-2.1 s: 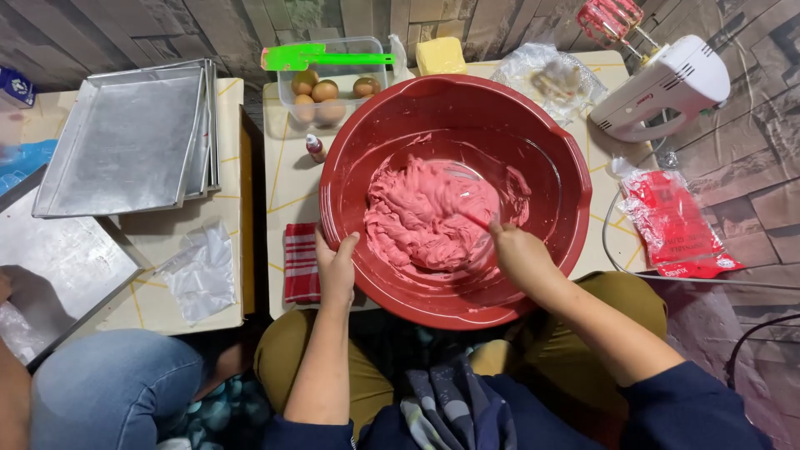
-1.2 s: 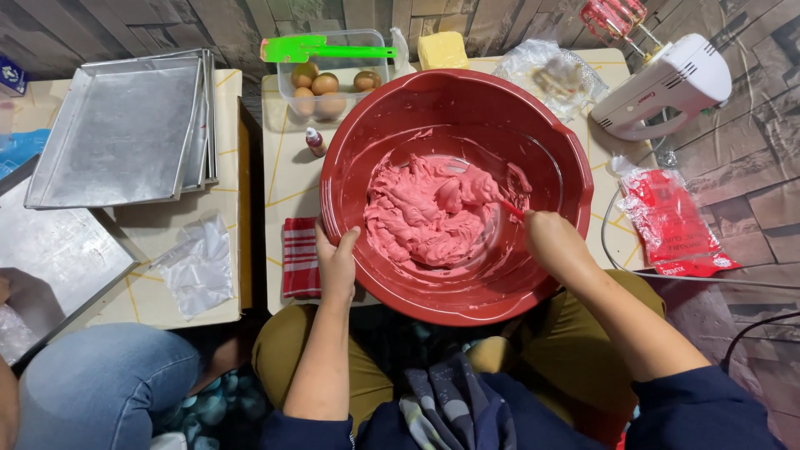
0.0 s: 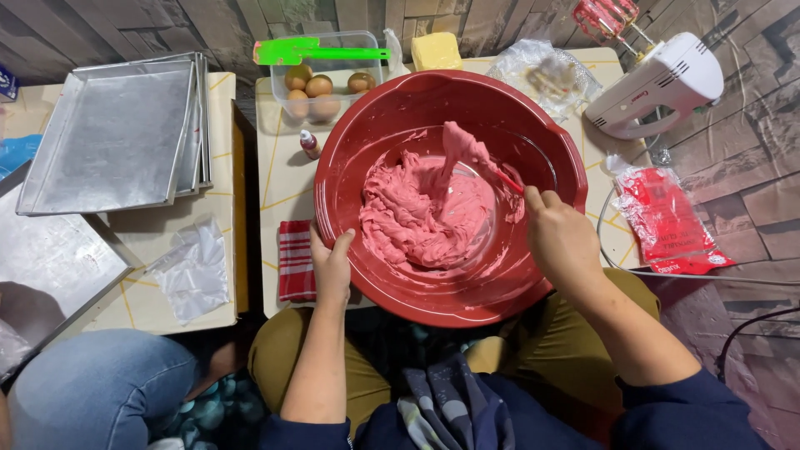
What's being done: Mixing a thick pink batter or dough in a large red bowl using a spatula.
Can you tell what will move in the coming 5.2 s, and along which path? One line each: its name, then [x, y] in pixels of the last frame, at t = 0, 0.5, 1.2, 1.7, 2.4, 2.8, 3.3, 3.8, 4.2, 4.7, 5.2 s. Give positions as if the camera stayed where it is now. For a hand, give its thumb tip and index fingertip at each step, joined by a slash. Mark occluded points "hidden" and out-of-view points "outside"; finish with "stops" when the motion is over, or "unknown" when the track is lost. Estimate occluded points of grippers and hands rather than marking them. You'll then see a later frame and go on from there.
red spatula: [494, 171] [528, 217] [470, 199] [491, 198] [520, 211] [466, 237] [477, 200] [487, 210] [469, 228] [508, 259] [449, 227]
right hand: [538, 220]/[527, 195] [573, 241]/[570, 245] [494, 221]/[490, 209] [530, 220]/[516, 206] [562, 218]/[547, 211] [487, 256]/[479, 243] [502, 219]/[492, 202] [535, 230]/[514, 221] [497, 245]/[487, 235] [547, 276]/[537, 260] [460, 242]/[460, 230]

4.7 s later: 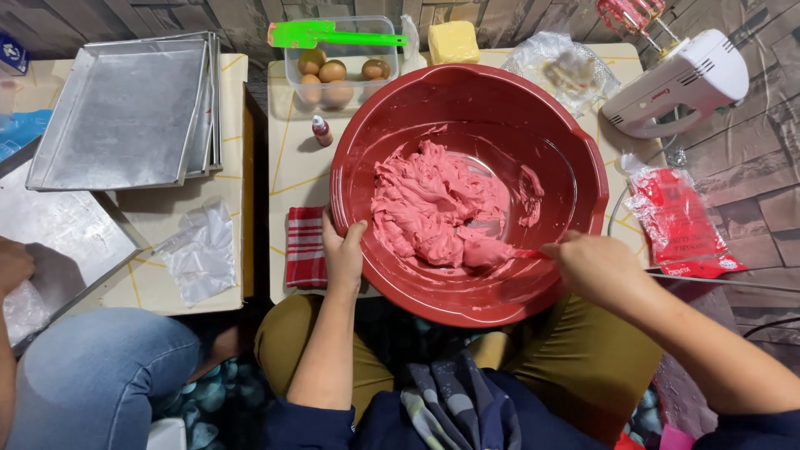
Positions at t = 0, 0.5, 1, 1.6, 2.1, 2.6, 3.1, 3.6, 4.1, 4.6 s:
large red mixing bowl: [469, 195] [470, 198] [470, 195] [468, 194] [471, 195] [455, 170] [457, 170] [468, 178] stops
red spatula: [518, 254] [460, 219] [470, 207] [464, 215] [467, 216] [512, 238] [494, 245] [451, 207] [498, 201] [497, 199]
left hand: [372, 226]/[346, 199] [371, 228]/[348, 201] [370, 224]/[347, 198] [371, 223]/[349, 199] [372, 223]/[350, 200] [386, 242]/[352, 234] [356, 181]/[342, 171] [382, 229]/[359, 214] [377, 198]/[351, 184] [368, 202]/[352, 184]
right hand: [557, 273]/[547, 256] [470, 234]/[471, 222] [504, 244]/[485, 219] [488, 243]/[470, 224] [490, 246]/[473, 225] [557, 241]/[543, 237] [508, 258]/[497, 252] [475, 226]/[472, 219] [522, 220]/[514, 214] [544, 219]/[526, 213]

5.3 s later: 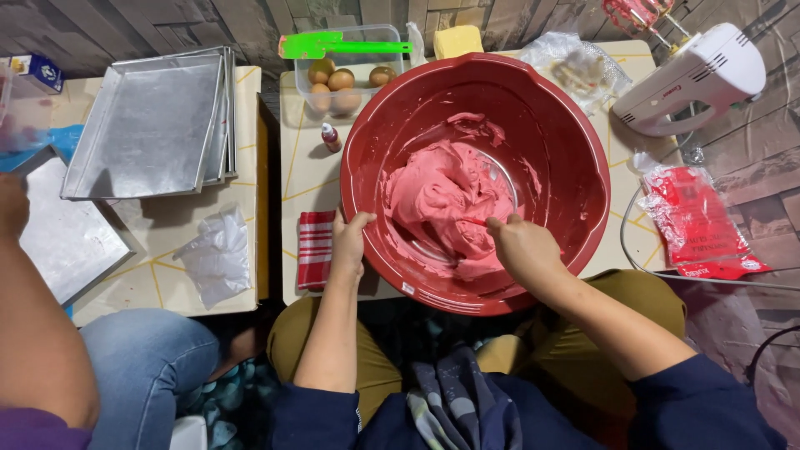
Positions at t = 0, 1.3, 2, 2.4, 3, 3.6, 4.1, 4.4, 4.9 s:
red spatula: [472, 220] [494, 202] [528, 243] [468, 208] [497, 167] [491, 189] [524, 224] [516, 237] [487, 193]
right hand: [501, 236]/[492, 229] [546, 226]/[525, 213] [560, 246]/[551, 241] [476, 222]/[485, 210] [529, 195]/[529, 182] [538, 212]/[514, 197] [566, 231]/[548, 225] [545, 252]/[543, 239] [505, 206]/[504, 191]

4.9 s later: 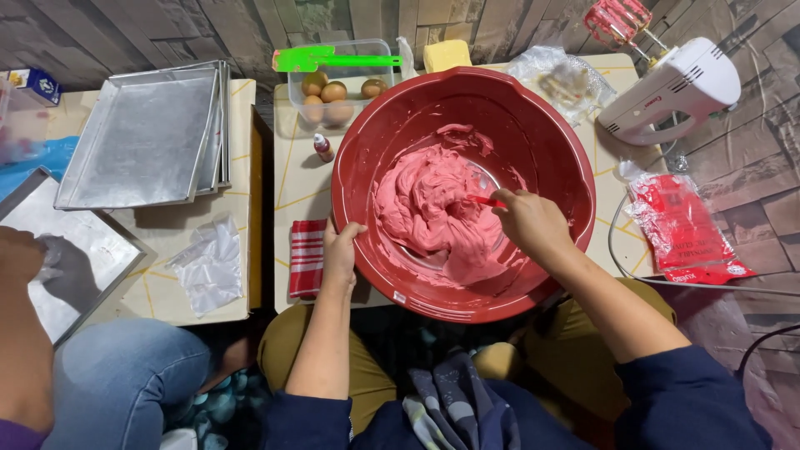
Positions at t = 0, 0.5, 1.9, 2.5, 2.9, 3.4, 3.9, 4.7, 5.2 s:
red spatula: [478, 200] [476, 176] [515, 242] [450, 199] [505, 238] [460, 216] [484, 182] [511, 213] [483, 207]
right hand: [495, 213]/[494, 199] [510, 211]/[498, 198] [548, 231]/[544, 227] [489, 221]/[484, 221] [548, 245]/[544, 239] [482, 227]/[480, 225] [525, 198]/[514, 189] [555, 242]/[552, 223] [516, 229]/[507, 220]

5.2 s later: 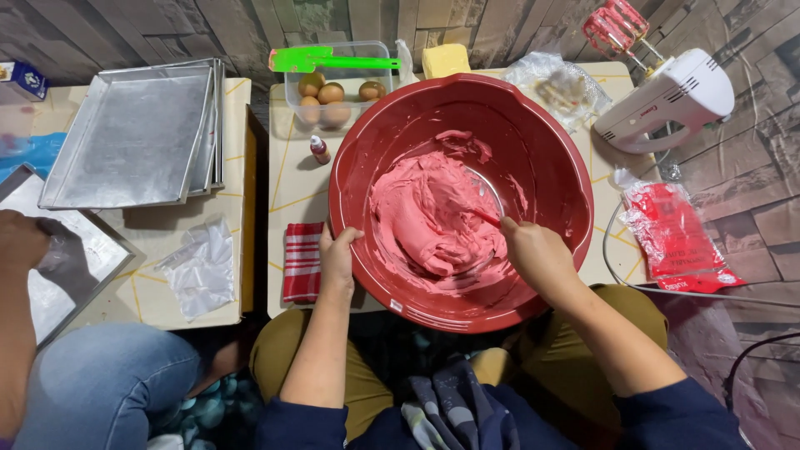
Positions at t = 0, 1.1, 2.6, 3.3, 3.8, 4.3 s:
large red mixing bowl: [461, 202] [461, 202] [469, 215] [475, 220] [463, 211] [484, 230]
red spatula: [481, 214] [520, 190] [524, 197] [483, 178] [473, 212] [540, 224]
left hand: [366, 232]/[353, 211] [369, 237]/[357, 214] [363, 258]/[314, 238] [384, 288]/[348, 239] [348, 228]/[307, 204] [412, 316]/[387, 296]
right hand: [514, 237]/[506, 228] [546, 233]/[545, 226] [566, 234]/[556, 219] [508, 190]/[496, 182] [516, 240]/[500, 219] [577, 277]/[568, 271]

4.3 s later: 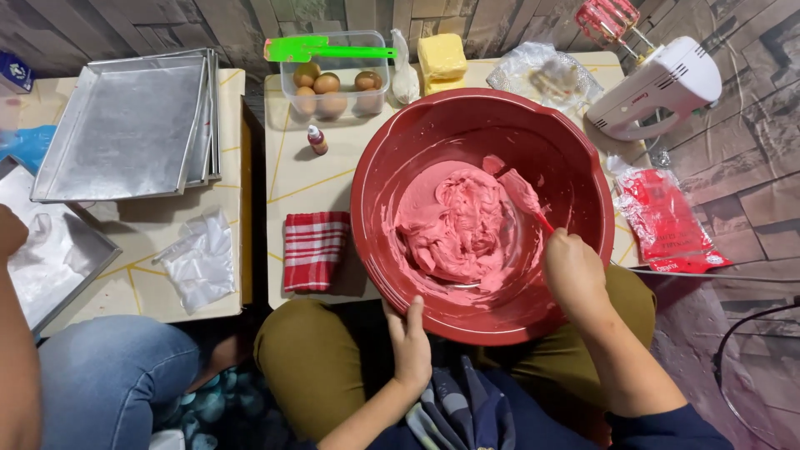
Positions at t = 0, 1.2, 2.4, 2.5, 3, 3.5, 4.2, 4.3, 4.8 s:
large red mixing bowl: [481, 216] [470, 205] [473, 206] [473, 205] [474, 207] [469, 201] [468, 201] [468, 202] [462, 207]
red spatula: [535, 210] [514, 182] [536, 207] [531, 196] [459, 166] [491, 173] [485, 161] [497, 160] [437, 183]
left hand: [414, 300]/[388, 282] [385, 252]/[352, 220] [388, 257]/[357, 224] [387, 259]/[358, 224] [364, 222]/[361, 189] [354, 237]/[317, 223] [403, 272]/[362, 254] [402, 276]/[366, 256] [355, 233]/[348, 201]
right hand: [572, 260]/[563, 255] [547, 224]/[542, 203] [567, 244]/[563, 238] [557, 232]/[556, 228] [490, 179]/[471, 166] [530, 200]/[510, 183] [535, 186]/[518, 170] [537, 185]/[526, 174] [466, 189]/[451, 185]

